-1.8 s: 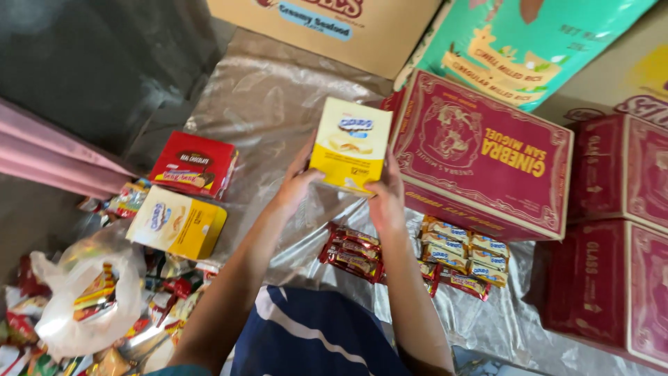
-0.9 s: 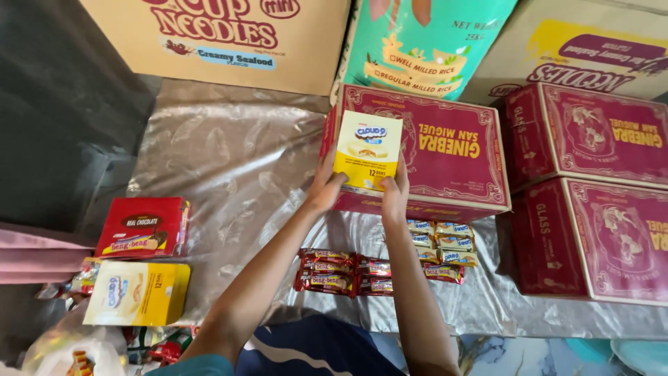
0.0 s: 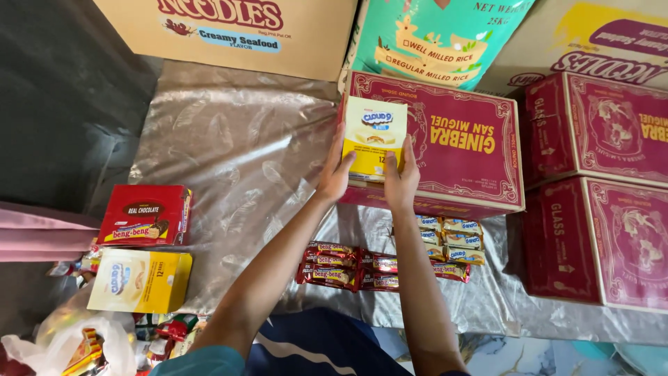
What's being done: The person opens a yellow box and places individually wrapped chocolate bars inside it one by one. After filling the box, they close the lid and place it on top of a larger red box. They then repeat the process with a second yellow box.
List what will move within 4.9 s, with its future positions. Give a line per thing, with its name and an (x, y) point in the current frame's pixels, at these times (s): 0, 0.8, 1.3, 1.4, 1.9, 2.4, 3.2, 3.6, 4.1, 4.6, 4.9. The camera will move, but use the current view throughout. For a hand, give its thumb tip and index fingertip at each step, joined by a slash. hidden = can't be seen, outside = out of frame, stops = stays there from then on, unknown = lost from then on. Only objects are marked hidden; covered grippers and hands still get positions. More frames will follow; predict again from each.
yellow and white Cloud 9 box: (140, 281) (140, 281) (140, 281) (140, 281) (140, 281) (140, 281) (152, 275) (182, 278) (236, 230) (272, 205) (281, 191)
left hand: (354, 152)/(343, 125) (353, 150)/(342, 124) (350, 149)/(342, 124) (351, 148)/(342, 123) (322, 166)/(325, 151) (189, 238)/(166, 222) (119, 300)/(72, 297) (123, 312)/(111, 304) (169, 238)/(190, 241) (185, 183)/(201, 161) (202, 168)/(232, 158)
right hand: (391, 152)/(409, 136) (393, 152)/(408, 133) (385, 151)/(406, 132) (383, 151)/(406, 131) (329, 170)/(360, 148) (189, 241)/(182, 218) (164, 289)/(167, 257) (188, 277)/(200, 247) (221, 257)/(237, 211) (271, 223)/(294, 196) (290, 206)/(314, 183)

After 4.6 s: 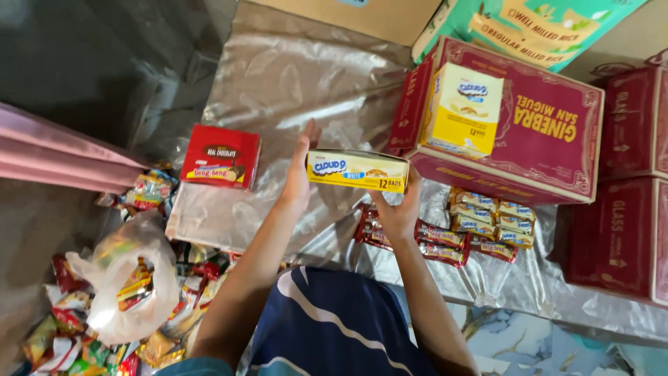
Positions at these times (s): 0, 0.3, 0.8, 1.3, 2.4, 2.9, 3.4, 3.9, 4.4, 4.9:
yellow and white Cloud 9 box: (357, 170) (366, 158) (368, 153) (360, 143) (380, 148) (380, 148) (377, 142) (381, 140) (378, 141) (395, 133)
left hand: (303, 137)/(308, 117) (315, 125)/(333, 119) (328, 115)/(317, 89) (387, 141)/(370, 105) (364, 146)/(351, 101) (358, 138)/(351, 120) (352, 128)/(348, 114) (358, 134)/(350, 113) (368, 137)/(355, 110) (375, 152)/(357, 96)
right hand: (371, 188)/(400, 165) (392, 174)/(416, 155) (390, 163)/(406, 140) (388, 159)/(406, 135) (418, 160)/(426, 139) (422, 160)/(427, 137) (377, 168)/(391, 144) (380, 169)/(394, 142) (382, 164)/(421, 128) (384, 163)/(410, 139)

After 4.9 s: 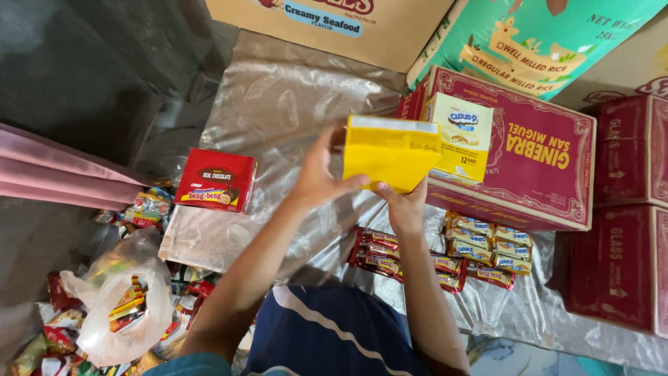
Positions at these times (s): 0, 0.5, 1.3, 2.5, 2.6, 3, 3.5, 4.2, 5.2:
yellow and white Cloud 9 box: (389, 153) (384, 153) (377, 158) (383, 156) (383, 156) (388, 151) (393, 154) (352, 148) (357, 160)
left hand: (367, 175)/(350, 119) (367, 168)/(348, 128) (377, 162)/(363, 120) (374, 160)/(366, 120) (374, 165)/(362, 118) (334, 157)/(351, 140) (356, 162)/(352, 148) (326, 152)/(313, 116) (338, 162)/(321, 131)
right hand: (378, 183)/(404, 159) (364, 182)/(373, 164) (363, 182)/(373, 160) (363, 181)/(374, 162) (363, 181)/(373, 162) (367, 178)/(377, 162) (364, 175)/(367, 159) (381, 173)/(401, 150) (365, 158)/(391, 132)

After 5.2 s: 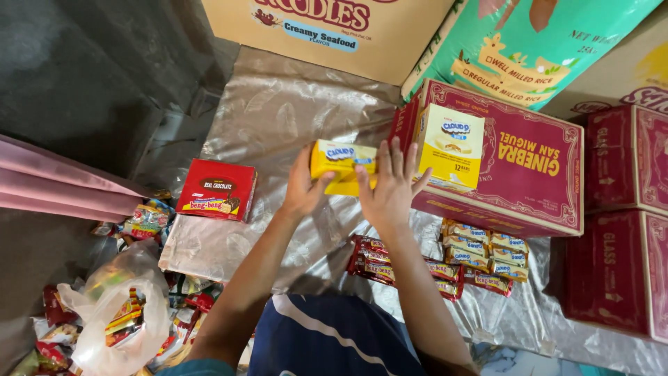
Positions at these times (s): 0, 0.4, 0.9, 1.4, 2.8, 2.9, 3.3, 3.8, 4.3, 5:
yellow and white Cloud 9 box: (353, 168) (374, 182) (344, 173) (348, 178) (347, 175) (350, 172) (348, 174) (341, 173) (351, 177) (331, 180)
left hand: (334, 170)/(319, 141) (347, 188)/(335, 147) (331, 177)/(315, 150) (325, 178)/(314, 153) (332, 169)/(326, 146) (323, 161)/(317, 145) (319, 169)/(325, 149) (324, 165)/(318, 154) (323, 166)/(318, 158) (303, 168)/(305, 162)
right hand: (360, 165)/(385, 142) (302, 181)/(326, 143) (337, 178)/(359, 145) (354, 194)/(384, 157) (374, 166)/(376, 151) (377, 168)/(383, 152) (373, 176)/(379, 156) (358, 168)/(367, 147) (297, 194)/(309, 152) (372, 167)/(358, 161)

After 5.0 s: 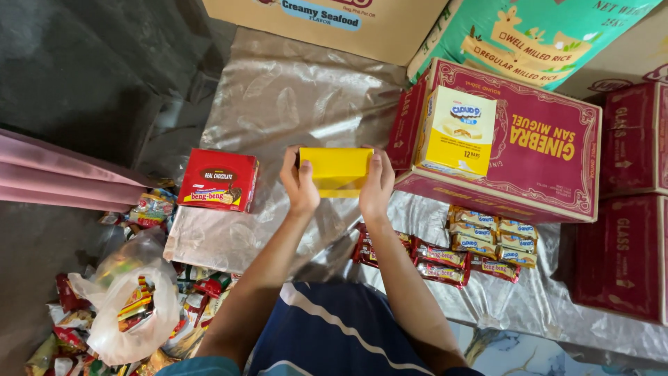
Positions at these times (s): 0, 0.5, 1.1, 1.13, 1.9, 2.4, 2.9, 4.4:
yellow and white Cloud 9 box: (336, 171) (335, 167) (349, 127) (350, 125) (335, 193) (339, 190) (349, 189) (358, 181)
left hand: (307, 160)/(309, 153) (306, 157)/(307, 149) (318, 149)/(301, 100) (319, 150)/(305, 101) (317, 186)/(321, 189) (313, 188)/(322, 189) (317, 183)/(329, 184) (315, 188)/(325, 160)
right hand: (379, 157)/(365, 151) (368, 157)/(361, 153) (378, 158)/(389, 133) (378, 160)/(390, 134) (350, 233)/(358, 215) (340, 222)/(343, 201) (325, 181)/(328, 150) (390, 177)/(373, 167)

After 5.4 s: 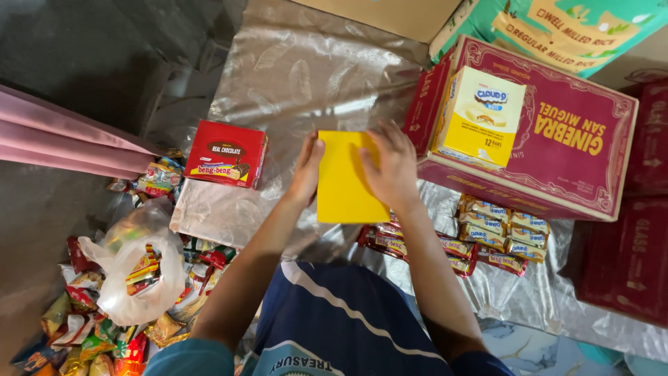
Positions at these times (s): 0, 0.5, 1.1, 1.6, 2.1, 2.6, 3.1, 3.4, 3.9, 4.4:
yellow and white Cloud 9 box: (352, 176) (357, 171) (343, 176) (350, 174) (363, 179) (337, 179) (331, 187) (327, 194) (326, 206) (330, 190)
left hand: (319, 143)/(319, 133) (322, 131)/(331, 122) (310, 139)/(317, 130) (334, 164)/(343, 150) (353, 185)/(338, 191) (327, 203)/(305, 163) (322, 212)/(306, 176) (320, 219)/(302, 182) (308, 215)/(298, 190) (287, 153)/(309, 151)
right hand: (366, 151)/(371, 133) (325, 171)/(333, 134) (350, 195)/(377, 158) (416, 159)/(393, 161) (386, 173)/(387, 167) (349, 203)/(364, 182) (333, 218)/(356, 183) (330, 225)/(352, 192) (343, 221)/(355, 209) (377, 166)/(370, 159)

